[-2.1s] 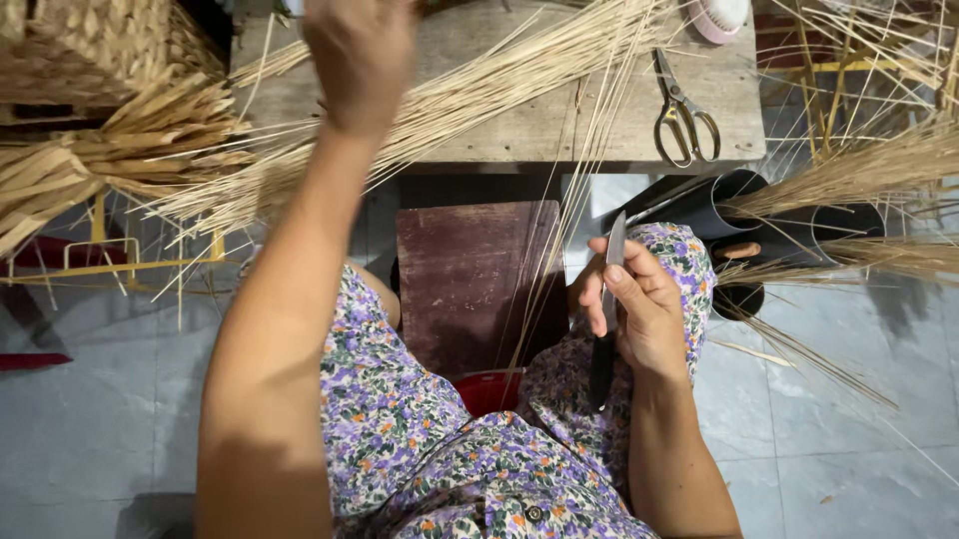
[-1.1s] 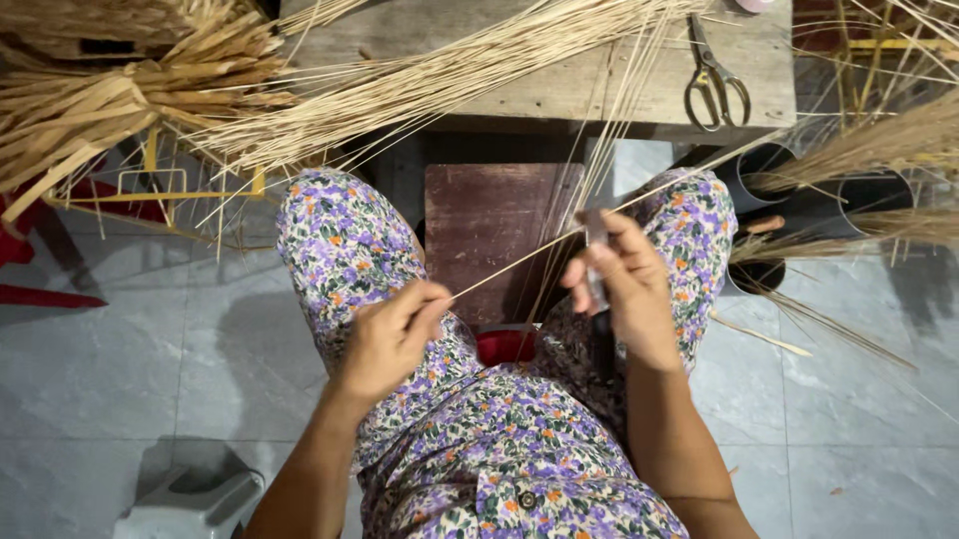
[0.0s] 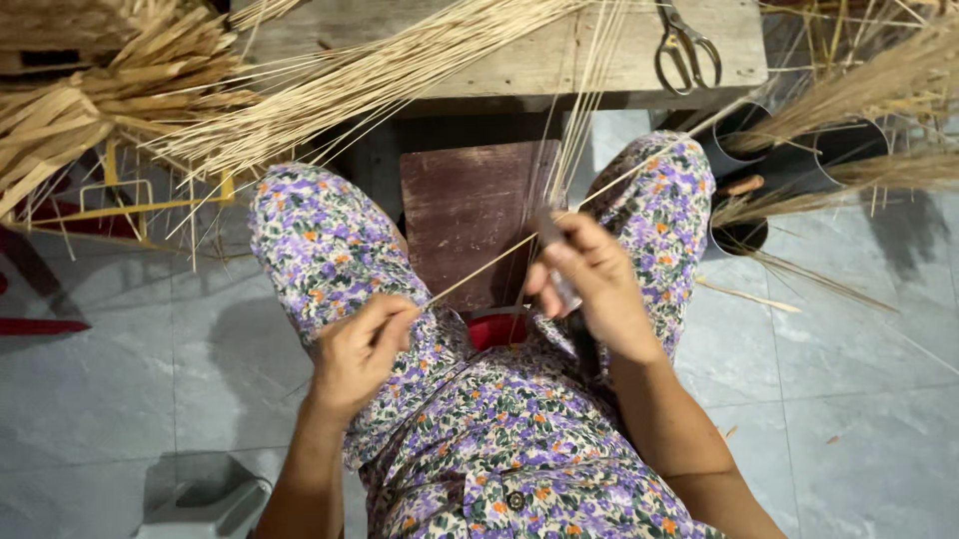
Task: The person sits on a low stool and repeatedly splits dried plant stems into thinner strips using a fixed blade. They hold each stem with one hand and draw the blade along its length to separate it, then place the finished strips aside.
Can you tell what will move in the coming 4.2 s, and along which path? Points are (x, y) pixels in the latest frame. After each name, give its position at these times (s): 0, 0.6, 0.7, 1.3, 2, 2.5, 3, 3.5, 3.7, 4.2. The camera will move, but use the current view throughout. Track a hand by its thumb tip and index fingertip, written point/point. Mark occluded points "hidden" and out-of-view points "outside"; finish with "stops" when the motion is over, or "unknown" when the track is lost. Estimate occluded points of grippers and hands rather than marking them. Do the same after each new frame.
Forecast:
black-handled knife: (566, 295) (696, 321) (592, 347) (667, 330) (551, 372) (554, 356) (643, 329) (473, 405) (520, 392) (472, 434)
single dried stem: (517, 247) (478, 273) (493, 272) (559, 317) (516, 333) (490, 332) (398, 341) (412, 370) (377, 408) (409, 387)
left hand: (407, 313)/(411, 310) (397, 350)/(400, 342) (412, 335)/(415, 327) (433, 376)/(439, 368) (460, 369)/(466, 365) (428, 373)/(438, 363) (350, 394)/(361, 388) (383, 390)/(389, 385) (357, 420)/(365, 411) (389, 403)/(396, 397)
right hand: (556, 246)/(540, 223) (705, 270)/(689, 235) (568, 312)/(549, 260) (667, 280)/(649, 266) (523, 347)/(505, 324) (541, 313)/(525, 300) (654, 291)/(645, 275) (450, 362)/(433, 345) (510, 346)/(498, 333) (447, 401)/(430, 371)

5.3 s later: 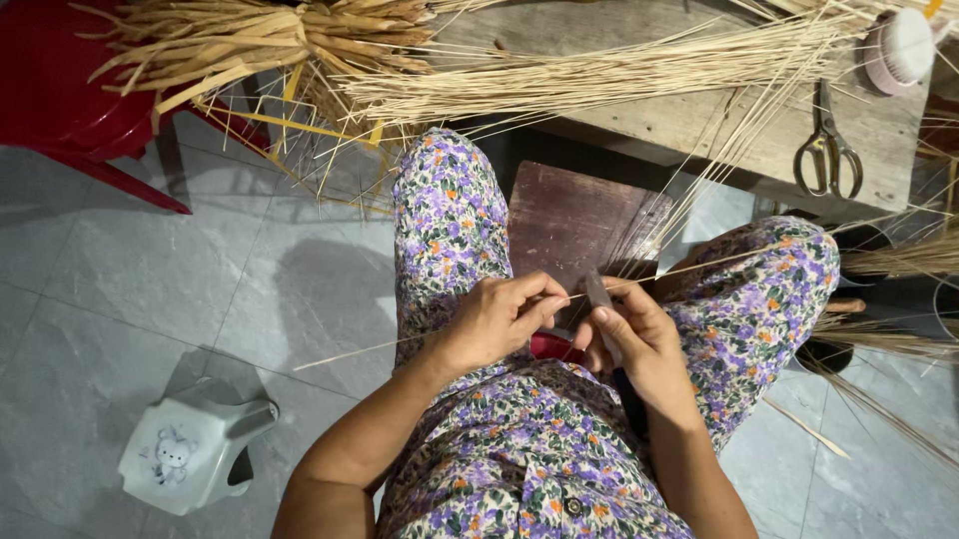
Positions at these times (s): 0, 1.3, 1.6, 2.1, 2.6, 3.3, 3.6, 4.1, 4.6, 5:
black-handled knife: (614, 352) (716, 330) (814, 328) (653, 345) (793, 341) (642, 368) (649, 342) (676, 333) (741, 327) (899, 350)
single dried stem: (566, 298) (558, 290) (537, 277) (598, 279) (556, 257) (465, 209) (723, 280) (680, 252) (618, 267) (501, 267)
left hand: (562, 302)/(559, 299) (545, 293)/(547, 294) (504, 286)/(505, 289) (571, 293)/(575, 290) (422, 240)/(433, 237) (471, 211)/(465, 206) (568, 258)/(575, 256) (590, 279)/(596, 265) (524, 287)/(537, 284) (464, 281)/(477, 278)
right hand: (599, 309)/(587, 287) (728, 278)/(716, 254) (860, 272)/(857, 249) (645, 293)/(630, 266) (829, 281)/(833, 248) (625, 335)/(602, 280) (642, 294)/(633, 246) (676, 278)/(663, 240) (756, 263)/(745, 244) outside

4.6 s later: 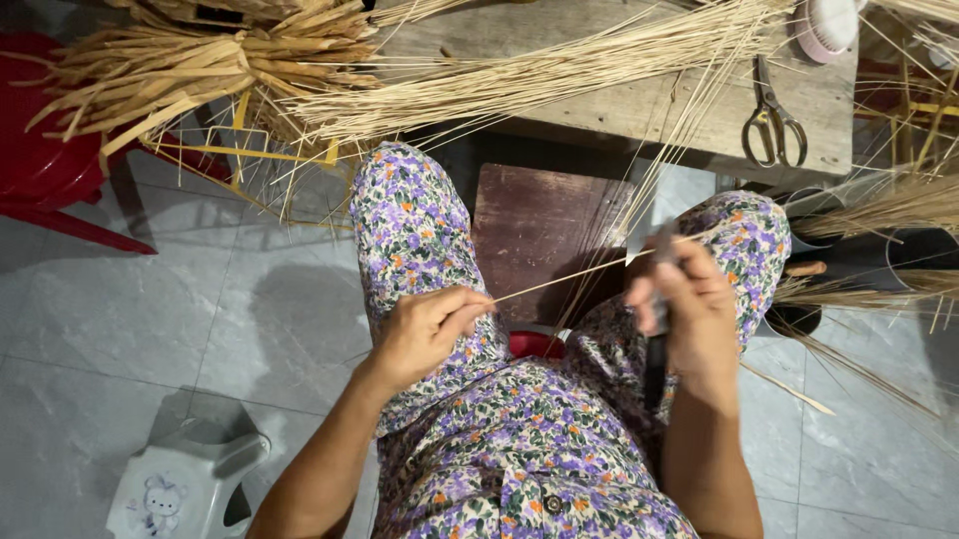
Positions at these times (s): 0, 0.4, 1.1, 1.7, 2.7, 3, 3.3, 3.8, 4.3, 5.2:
black-handled knife: (659, 319) (790, 321) (613, 334) (770, 326) (803, 322) (613, 352) (638, 338) (795, 325) (612, 346) (687, 336)
single dried stem: (554, 280) (458, 291) (534, 296) (486, 290) (451, 294) (521, 306) (522, 306) (557, 299) (711, 257) (639, 231)
left hand: (479, 306)/(490, 302) (427, 307)/(438, 303) (504, 309)/(510, 306) (441, 313)/(455, 304) (414, 315)/(429, 314) (494, 316)/(504, 317) (489, 318)/(498, 320) (457, 325)/(466, 322) (511, 319)/(526, 312) (481, 305)/(493, 298)
right hand: (664, 264)/(654, 249) (835, 266)/(836, 247) (603, 289)/(591, 267) (802, 268)/(803, 245) (839, 264)/(837, 258) (603, 313)/(593, 275) (631, 285)/(620, 269) (834, 275)/(838, 253) (597, 314)/(583, 281) (690, 302)/(689, 257)

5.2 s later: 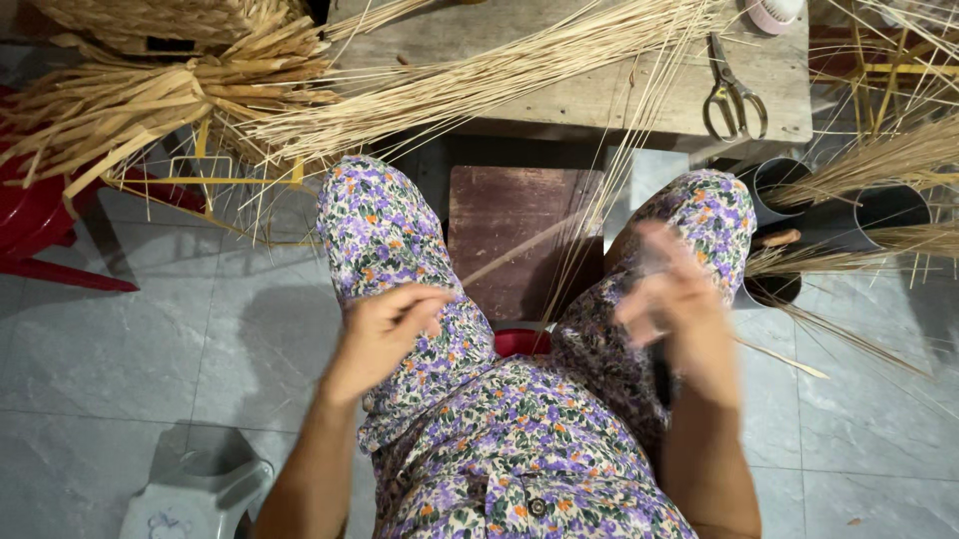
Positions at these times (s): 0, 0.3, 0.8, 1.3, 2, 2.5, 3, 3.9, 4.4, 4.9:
black-handled knife: (653, 314) (586, 328) (601, 324) (680, 308) (559, 342) (705, 295) (573, 345) (569, 348) (706, 310) (576, 350)
single dried stem: (592, 210) (649, 228) (639, 231) (604, 209) (661, 217) (628, 251) (661, 228) (606, 244) (573, 292) (563, 290)
left hand: (436, 303)/(449, 295) (489, 305)/(498, 297) (474, 311)/(481, 307) (442, 309)/(451, 299) (500, 310)/(505, 302) (447, 325)/(454, 318) (504, 314)/(508, 310) (503, 322)/(508, 325) (435, 349)/(446, 354) (484, 334)/(491, 340)
right hand: (652, 278)/(648, 232) (565, 285)/(549, 260) (591, 275)/(577, 262) (692, 254)/(693, 216) (542, 302)/(526, 280) (721, 242)/(721, 213) (550, 306)/(532, 285) (543, 312)/(526, 292) (725, 258)/(719, 239) (559, 322)/(545, 288)

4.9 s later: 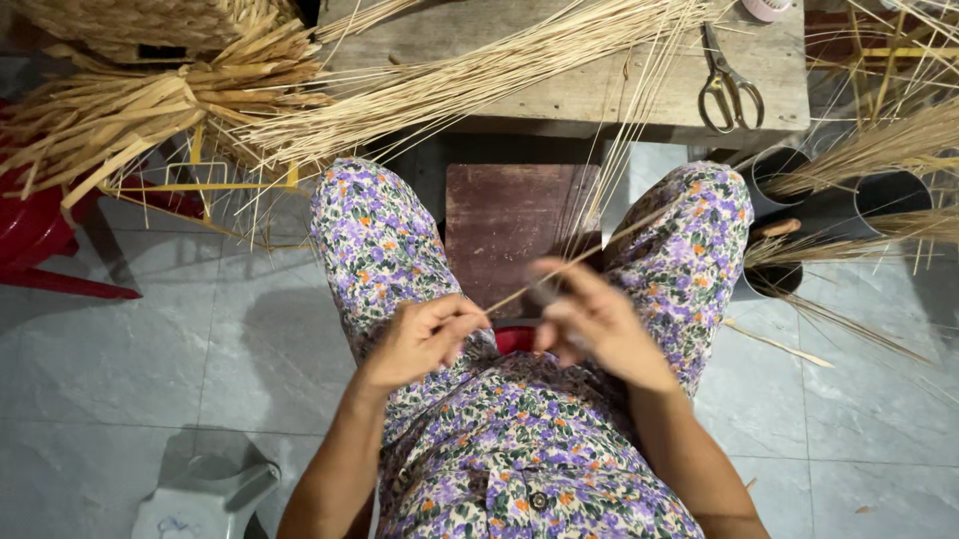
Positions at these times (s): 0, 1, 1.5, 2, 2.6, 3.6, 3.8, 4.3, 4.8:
black-handled knife: (572, 332) (799, 289) (681, 257) (642, 247) (640, 260) (634, 223) (635, 219) (633, 210) (638, 203)
single dried stem: (557, 271) (536, 225) (528, 208) (584, 191) hidden hidden hidden hidden hidden
small bunch of thin strips: (614, 153) (614, 153) (614, 153) (614, 153) (632, 158) (637, 126) (645, 118) (640, 124) (669, 96)
left hand: (478, 319)/(485, 325) (377, 335)/(393, 337) (517, 232)/(528, 228) (558, 261)/(556, 264) (589, 254)/(569, 215) (574, 184)/(594, 150) (574, 180)/(594, 149) (572, 191)/(591, 165) (604, 154)/(622, 119)
right hand: (555, 303)/(539, 270) (856, 234)/(861, 215) (702, 199)/(692, 175) (645, 193)/(631, 176) (642, 204)/(624, 186) (637, 169)/(620, 153) (637, 167)/(619, 152) (636, 159)/(617, 144) (639, 155)/(622, 138)

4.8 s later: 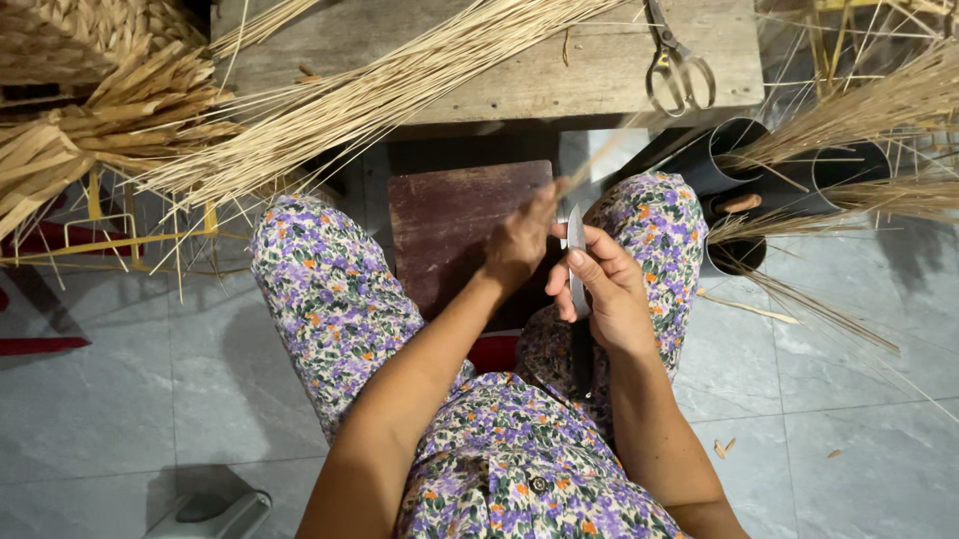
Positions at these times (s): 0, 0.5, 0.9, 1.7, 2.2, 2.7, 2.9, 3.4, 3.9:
black-handled knife: (578, 299) (577, 307) (579, 306) (526, 135) (550, 139) (559, 156) (561, 160) (501, 228) (600, 235)
small bunch of thin strips: (605, 150) (569, 151) (573, 154) (565, 148) stops
single dried stem: hidden hidden hidden hidden hidden hidden hidden (444, 174) (465, 251)
left hand: (546, 215)/(559, 182) (520, 217)/(514, 212) (528, 227)/(521, 213) (366, 33)/(369, 28) (368, 18)/(363, 26) (359, 11)/(352, 11) outside (425, 189)/(430, 177) (359, 336)/(378, 324)
right hand: (575, 251)/(556, 228) (574, 256)/(555, 236) (576, 257)/(556, 236) (517, 62)/(497, 42) (544, 70)/(529, 58) (556, 87)/(541, 72) (559, 90)/(543, 72) (469, 190)/(458, 143) (606, 165)/(604, 144)

